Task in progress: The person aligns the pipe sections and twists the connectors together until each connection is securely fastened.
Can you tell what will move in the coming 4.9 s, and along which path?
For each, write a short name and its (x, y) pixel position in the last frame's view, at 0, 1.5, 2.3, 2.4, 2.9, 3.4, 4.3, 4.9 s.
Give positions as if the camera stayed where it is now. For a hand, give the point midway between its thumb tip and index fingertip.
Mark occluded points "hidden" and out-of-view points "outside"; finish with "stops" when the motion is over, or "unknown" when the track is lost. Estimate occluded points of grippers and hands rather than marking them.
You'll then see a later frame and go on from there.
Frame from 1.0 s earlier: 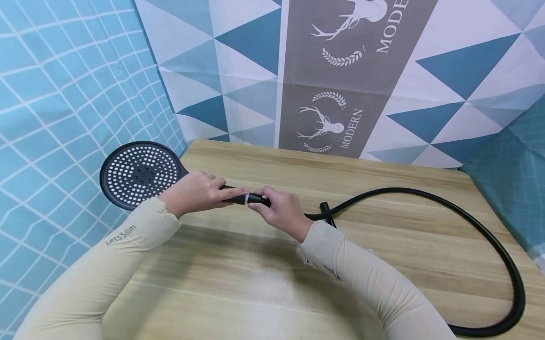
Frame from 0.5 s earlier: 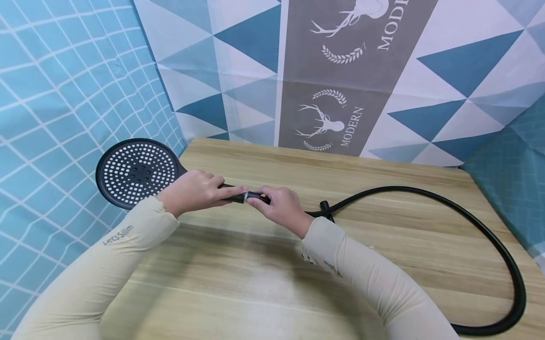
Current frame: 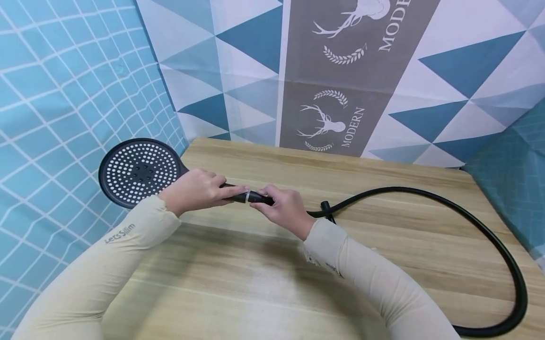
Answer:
black flexible shower hose: (471, 217) (473, 219) (493, 234) (493, 234) (493, 235) (495, 237) (497, 237) (500, 237)

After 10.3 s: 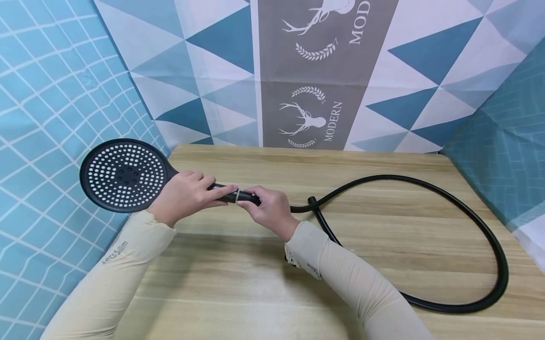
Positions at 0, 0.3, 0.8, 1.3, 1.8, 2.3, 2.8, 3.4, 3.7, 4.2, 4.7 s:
black handheld shower head: (143, 178) (142, 178) (139, 179) (139, 180) (138, 181) (139, 184) (153, 196) (159, 215) stops
left hand: (225, 196) (225, 196) (224, 193) (223, 193) (222, 195) (216, 186) (215, 193) (217, 209) (220, 211) stops
right hand: (235, 199) (235, 199) (234, 197) (236, 195) (236, 200) (238, 187) (238, 193) (239, 206) (237, 209) (234, 211) (233, 213)

